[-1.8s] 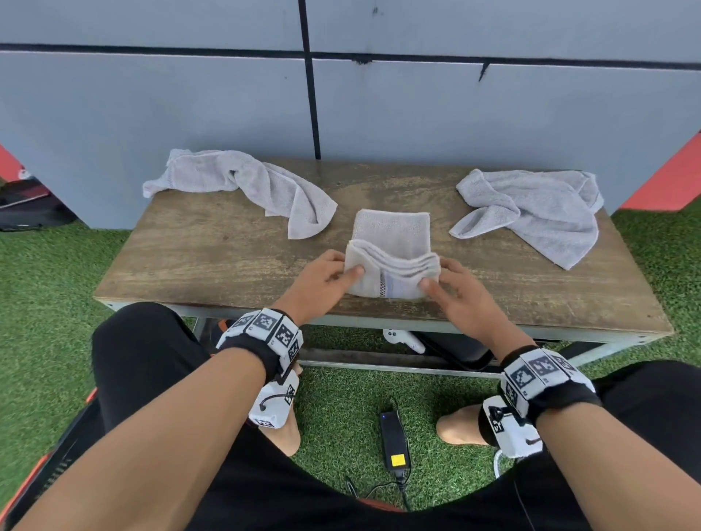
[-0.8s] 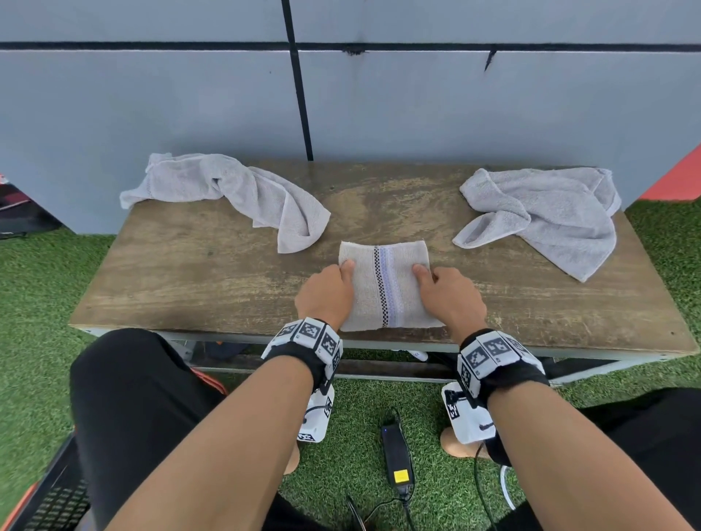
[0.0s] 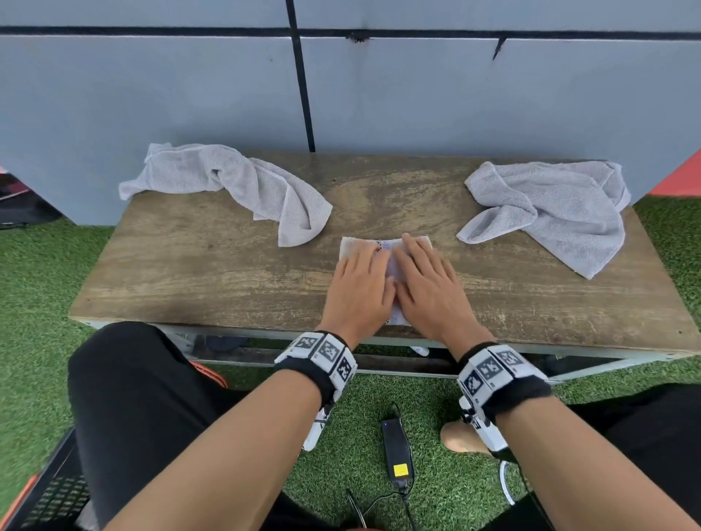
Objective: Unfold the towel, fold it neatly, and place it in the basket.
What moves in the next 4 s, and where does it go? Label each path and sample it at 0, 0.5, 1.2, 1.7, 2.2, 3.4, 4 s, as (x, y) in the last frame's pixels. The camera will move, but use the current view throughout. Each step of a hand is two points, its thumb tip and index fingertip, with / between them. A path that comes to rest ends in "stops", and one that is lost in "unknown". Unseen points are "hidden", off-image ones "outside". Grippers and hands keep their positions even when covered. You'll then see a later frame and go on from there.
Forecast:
light grey towel with checkered stripe: (387, 280) (387, 280) (376, 280) (380, 301) (368, 297) outside (127, 449)
left hand: (388, 277)/(384, 260) (387, 281)/(373, 246) (380, 277)/(346, 287) (371, 300)/(350, 313) (338, 280)/(335, 296) outside (122, 465)/(103, 468)
right hand: (398, 279)/(399, 248) (397, 277)/(400, 243) (417, 289)/(433, 266) (404, 294)/(417, 291) (391, 289)/(402, 272) outside (145, 419)/(140, 421)

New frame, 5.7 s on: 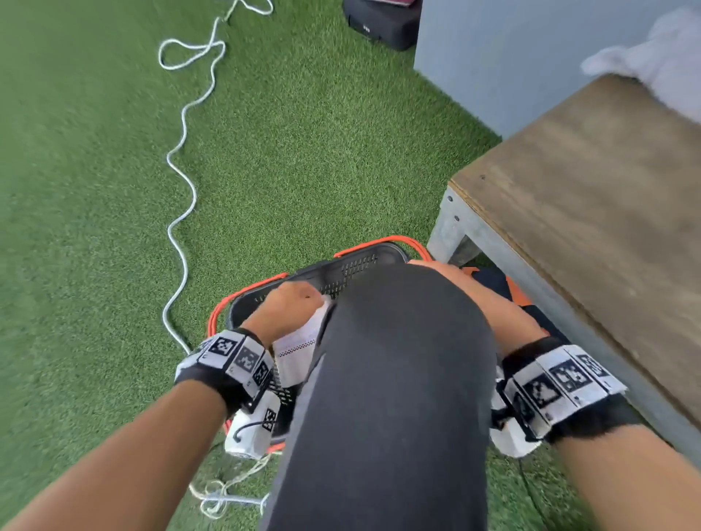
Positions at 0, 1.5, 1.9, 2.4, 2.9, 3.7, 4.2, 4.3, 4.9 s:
light grey towel with checkered stripe: (663, 64) (663, 64) outside outside outside outside outside outside outside
left hand: (308, 291)/(323, 307) outside outside outside outside unknown
right hand: (407, 287)/(410, 296) outside outside outside outside outside unknown

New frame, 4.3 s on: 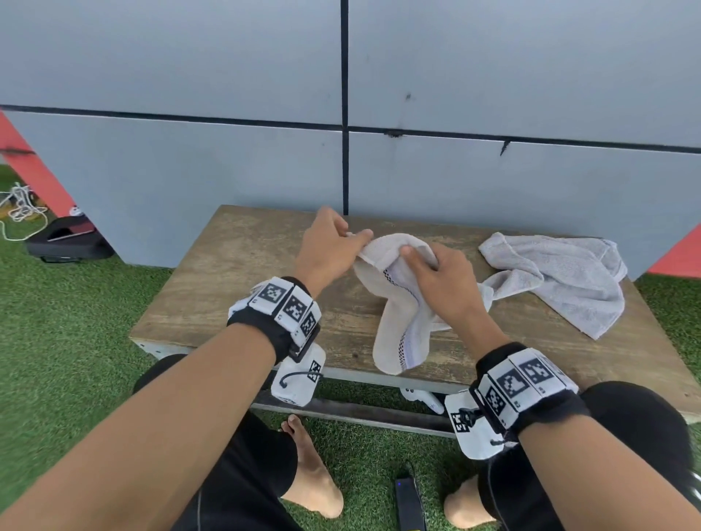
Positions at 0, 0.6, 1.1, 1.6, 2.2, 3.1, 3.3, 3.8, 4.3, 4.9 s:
light grey towel with checkered stripe: (403, 298) (427, 310) (447, 332) (434, 315) (429, 301) (379, 166) (390, 157) (394, 163) (392, 217) (391, 260)
left hand: (371, 232)/(354, 229) (396, 247)/(386, 261) (452, 328)/(450, 311) (392, 301)/(356, 302) (416, 327)/(411, 331) (325, 137)/(319, 147) (324, 114)/(322, 123) (340, 122)/(327, 129) (323, 211)/(310, 214) (300, 242)/(298, 250)
right hand: (405, 248)/(429, 275) (436, 314)/(455, 333) (446, 313)/(461, 330) (519, 295)/(523, 320) (440, 303)/(442, 318) (445, 134)/(444, 143) (450, 120)/(444, 131) (472, 137)/(466, 148) (468, 220)/(473, 231) (498, 264)/(494, 269)

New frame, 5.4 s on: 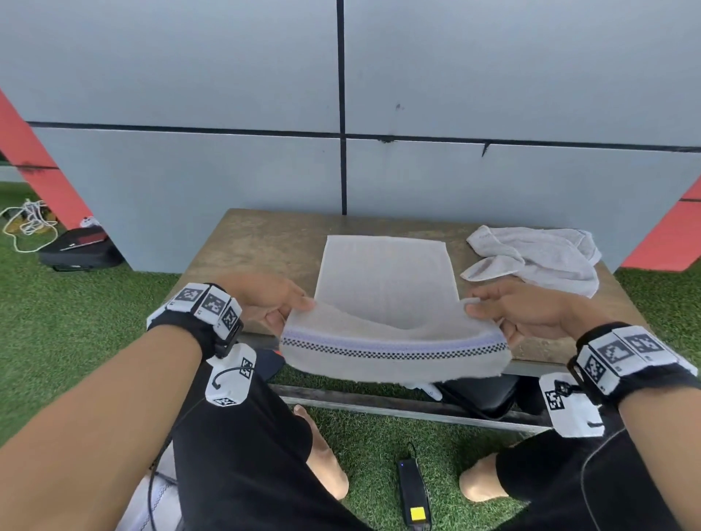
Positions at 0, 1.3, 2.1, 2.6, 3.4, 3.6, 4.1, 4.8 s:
left hand: (314, 306)/(317, 320) (339, 240)/(337, 241) (335, 260)/(338, 264) (337, 280)/(334, 273) (427, 271)/(426, 264) (428, 268)/(427, 265) (422, 268)/(420, 267) (424, 267)/(421, 268)
right hand: (465, 311)/(454, 316) (437, 248)/(440, 248) (446, 266)/(443, 271) (443, 290)/(441, 287) (436, 270)/(432, 264) (437, 265)/(431, 261) (437, 266)/(433, 259) (429, 269)/(430, 259)

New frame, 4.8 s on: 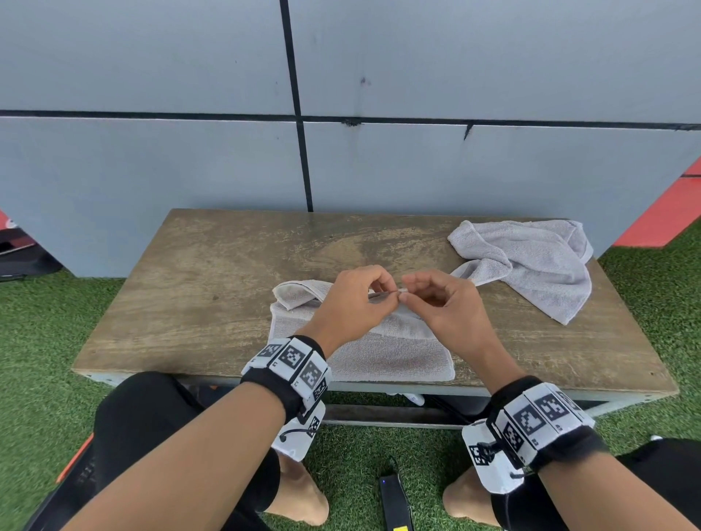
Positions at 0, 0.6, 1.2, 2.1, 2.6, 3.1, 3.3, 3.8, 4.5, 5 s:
light grey towel with checkered stripe: (372, 342) (371, 341) (369, 331) (363, 322) (363, 324) (366, 288) (367, 211) (359, 287) (361, 331) (362, 330)
left hand: (397, 295)/(394, 296) (399, 300)/(395, 296) (342, 297)/(340, 300) (281, 288)/(282, 291) (275, 283)/(281, 275) (265, 209)/(269, 212) (246, 123)/(256, 123) (266, 304)/(269, 304) (276, 291)/(277, 298) (288, 286)/(289, 286)
right hand: (403, 297)/(404, 284) (404, 293)/(398, 283) (433, 271)/(430, 260) (464, 258)/(460, 249) (468, 265)/(463, 256) (480, 211)/(472, 209) (501, 130)/(489, 130) (464, 306)/(459, 313) (446, 294)/(441, 299) (435, 290)/(431, 296)

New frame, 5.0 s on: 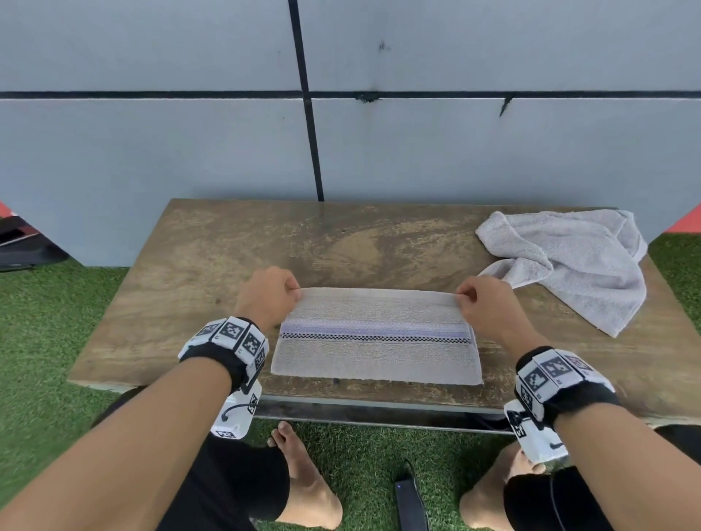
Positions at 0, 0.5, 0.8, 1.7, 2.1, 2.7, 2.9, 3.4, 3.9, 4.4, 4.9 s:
light grey towel with checkered stripe: (378, 335) (377, 338) (391, 265) (382, 320) (380, 324) (380, 324) (380, 324) (380, 324) (380, 324) (372, 312) (371, 323)
left hand: (297, 290)/(298, 290) (294, 292)/(291, 298) (280, 246)/(284, 246) (290, 333)/(268, 354) (317, 313)/(309, 304) (374, 306)/(373, 277) (371, 309)/(366, 278) (353, 320)/(330, 282) (347, 326)/(319, 288) (348, 328)/(300, 313) (314, 359)/(320, 348)
right hand: (462, 296)/(458, 302) (463, 307)/(463, 306) (504, 256)/(498, 245) (482, 351)/(495, 367) (459, 334)/(468, 319) (382, 312)/(386, 280) (386, 316)/(397, 282) (420, 323)/(441, 291) (431, 326)/(443, 295) (395, 370)/(408, 346) (405, 361)/(401, 317)

